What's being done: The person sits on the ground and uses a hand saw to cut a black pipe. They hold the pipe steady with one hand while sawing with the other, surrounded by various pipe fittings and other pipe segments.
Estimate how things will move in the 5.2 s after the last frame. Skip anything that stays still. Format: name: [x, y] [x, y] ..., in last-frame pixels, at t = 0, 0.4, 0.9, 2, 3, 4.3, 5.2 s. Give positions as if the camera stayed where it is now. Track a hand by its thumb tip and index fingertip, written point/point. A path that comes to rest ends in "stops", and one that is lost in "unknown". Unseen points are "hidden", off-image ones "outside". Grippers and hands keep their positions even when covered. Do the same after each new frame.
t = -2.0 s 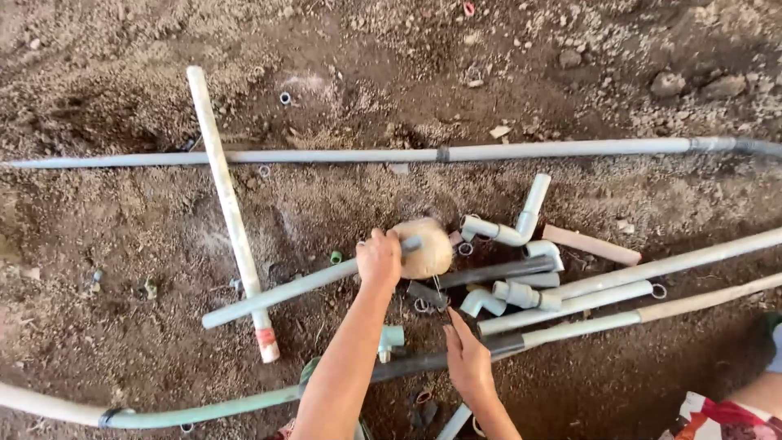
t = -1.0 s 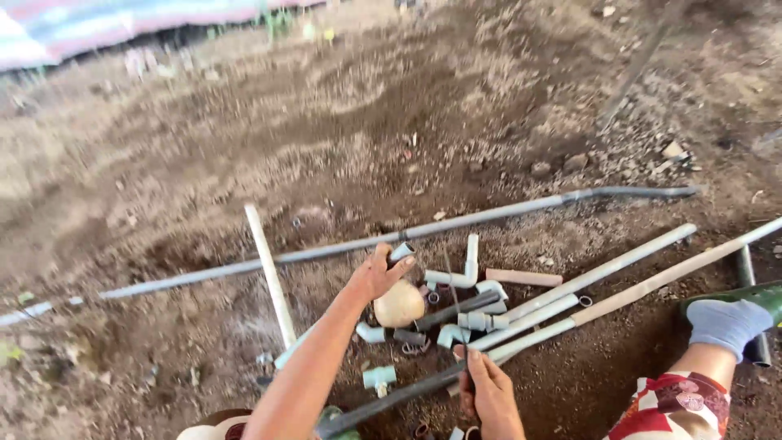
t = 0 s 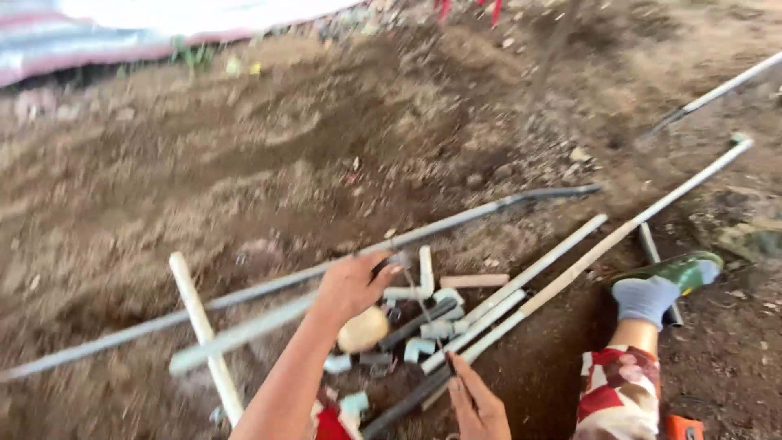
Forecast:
grey-blue pipe with dark end: [287, 314] [292, 271] [299, 260] [301, 261] [277, 273] [289, 271] [291, 271]
thin hand saw with black handle: [431, 326] [438, 277] [433, 266] [431, 240] [421, 264] [423, 256] [426, 257]
left hand: [394, 271]/[386, 257] [405, 232]/[391, 232] [408, 221]/[393, 218] [421, 223]/[400, 224] [392, 217]/[385, 213] [405, 225]/[384, 225] [412, 228]/[392, 228]
right hand: [454, 387]/[452, 362] [457, 342]/[455, 314] [452, 328]/[452, 303] [438, 276]/[436, 255] [436, 307]/[432, 286] [437, 302]/[434, 276] [438, 298]/[439, 271]

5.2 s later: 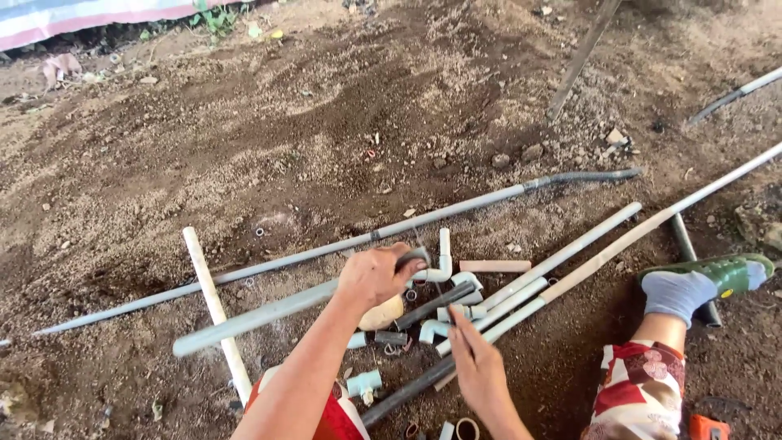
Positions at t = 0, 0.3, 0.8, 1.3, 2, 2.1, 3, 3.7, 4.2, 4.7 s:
thin hand saw with black handle: [439, 291] [442, 279] [432, 282] [429, 296] [422, 261] [427, 291] [437, 278] [435, 269] [433, 281] [447, 306]
left hand: [424, 261]/[404, 259] [428, 257]/[408, 257] [421, 263]/[402, 257] [406, 249]/[387, 255] [412, 251]/[394, 251] [396, 244]/[385, 241] [431, 274]/[405, 273] [424, 257]/[399, 266] [416, 251]/[405, 251] [403, 247]/[390, 245]
right hand: [450, 335]/[451, 306] [452, 318]/[450, 293] [443, 326]/[442, 299] [444, 348]/[442, 323] [436, 306]/[438, 278] [441, 336]/[436, 308] [448, 328]/[445, 300] [444, 311]/[445, 283] [441, 327]/[443, 297] [464, 362]/[461, 330]

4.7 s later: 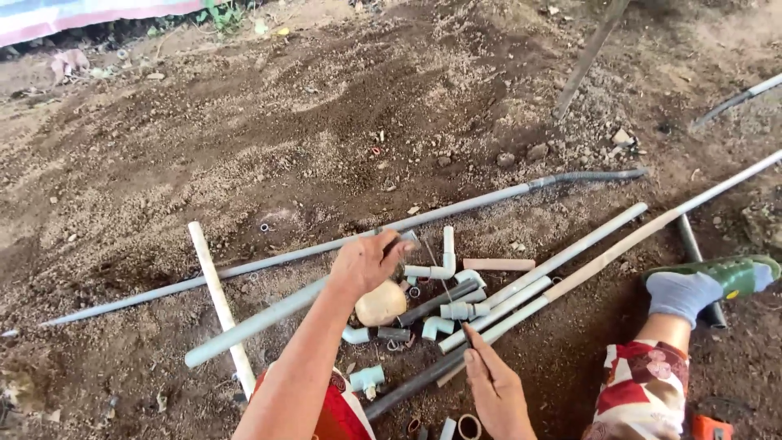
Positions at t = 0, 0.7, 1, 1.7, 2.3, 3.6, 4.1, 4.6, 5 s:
grey-blue pipe with dark end: [301, 298] [303, 296] [303, 292] [292, 296] [294, 299] [283, 310] [278, 302] [293, 300] [294, 301]
thin hand saw with black handle: [451, 303] [440, 283] [440, 273] [435, 292] [430, 265] [429, 294] [428, 299] [435, 272] [432, 267]
left hand: [407, 243]/[394, 241] [422, 252]/[397, 261] [426, 259]/[404, 257] [411, 243]/[394, 244] [423, 258]/[403, 256] [406, 249]/[391, 250] [405, 249]/[389, 252] [426, 265]/[406, 265] [419, 261]/[402, 260]
right hand: [467, 359]/[465, 327] [450, 329]/[449, 301] [453, 321]/[451, 295] [446, 341]/[447, 311] [443, 310]/[445, 283] [440, 340]/[442, 312] [439, 346]/[441, 316] [445, 316]/[448, 292] [446, 316]/[444, 292]

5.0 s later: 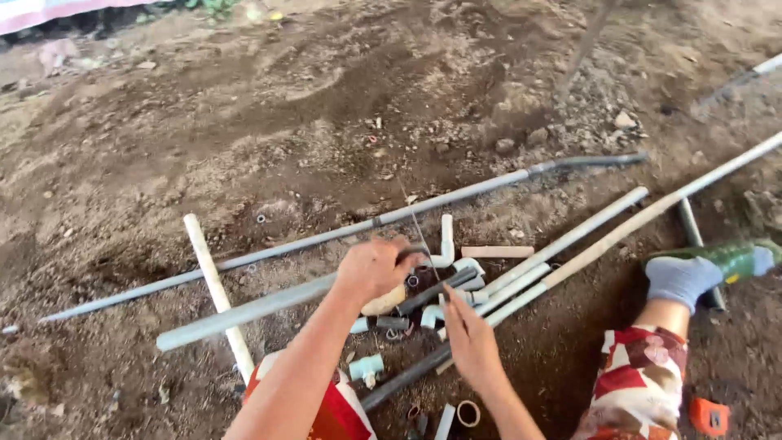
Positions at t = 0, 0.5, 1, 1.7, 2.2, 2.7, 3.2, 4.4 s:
grey-blue pipe with dark end: [293, 297] [294, 298] [281, 296] [288, 278] [286, 288] [299, 283] [298, 286] [294, 293]
thin hand saw with black handle: [431, 260] [428, 259] [448, 292] [442, 286] [438, 292] [438, 261] [436, 250] [432, 256]
left hand: [418, 255]/[401, 254] [420, 255]/[398, 256] [397, 233]/[390, 229] [400, 225]/[382, 217] [398, 236]/[378, 234] [428, 252]/[399, 256] [429, 252]/[403, 250] [426, 254]/[402, 258]
right hand: [446, 309]/[443, 286] [443, 305]/[443, 277] [466, 352]/[461, 322] [457, 340]/[455, 309] [455, 352]/[454, 319] [452, 316]/[453, 285] [449, 304]/[451, 275] [447, 305]/[447, 278]

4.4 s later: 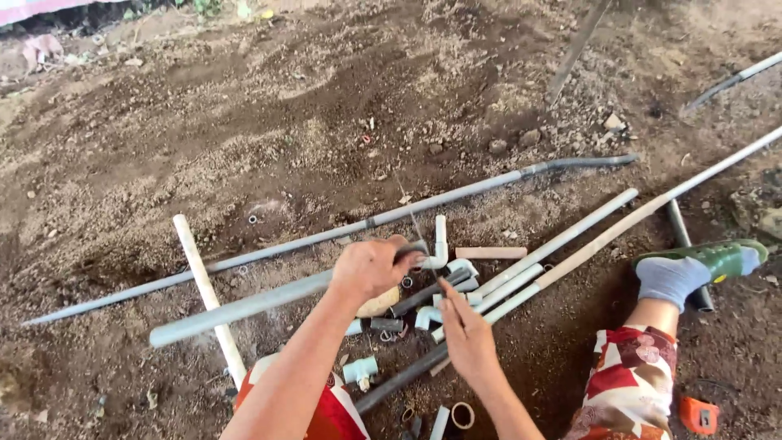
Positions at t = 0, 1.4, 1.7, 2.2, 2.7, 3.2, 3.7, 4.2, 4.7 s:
grey-blue pipe with dark end: [288, 293] [269, 301] [275, 308] [281, 305] [282, 298] [283, 297] [278, 293] [276, 295] [267, 295]
thin hand saw with black handle: [428, 257] [423, 289] [421, 282] [428, 298] [427, 277] [424, 261] [424, 271] [426, 279] [423, 286]
left hand: [422, 254]/[398, 258] [395, 239]/[386, 239] [403, 242]/[385, 249] [401, 252]/[390, 245] [412, 252]/[394, 250] [415, 256]/[394, 256] [412, 251]/[399, 256] [408, 244]/[385, 259] [396, 244]/[379, 250]
right hand: [442, 305]/[442, 279] [436, 336]/[434, 309] [435, 327]/[434, 300] [442, 348]/[439, 325] [442, 325]/[436, 301] [441, 310]/[436, 288] [434, 318]/[434, 290] [438, 327]/[436, 298] [436, 336]/[433, 309]

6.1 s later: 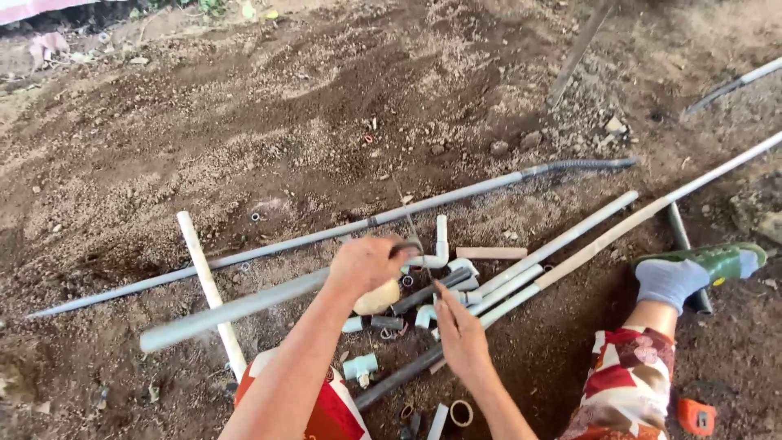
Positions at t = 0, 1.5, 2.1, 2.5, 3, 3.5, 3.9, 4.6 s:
thin hand saw with black handle: [424, 262] [427, 256] [425, 288] [423, 290] [428, 284] [425, 259] [425, 257] [435, 292]
left hand: [414, 248]/[398, 253] [419, 251]/[396, 257] [401, 241]/[386, 240] [399, 239]/[383, 241] [414, 254]/[404, 247] [420, 259]/[390, 266] [415, 254]/[388, 261] [403, 239]/[387, 235]
right hand: [438, 307]/[435, 282] [441, 303]/[437, 278] [436, 333]/[437, 304] [435, 335]/[433, 308] [441, 334]/[440, 307] [441, 304]/[435, 284] [438, 301]/[432, 282] [451, 352]/[451, 320]

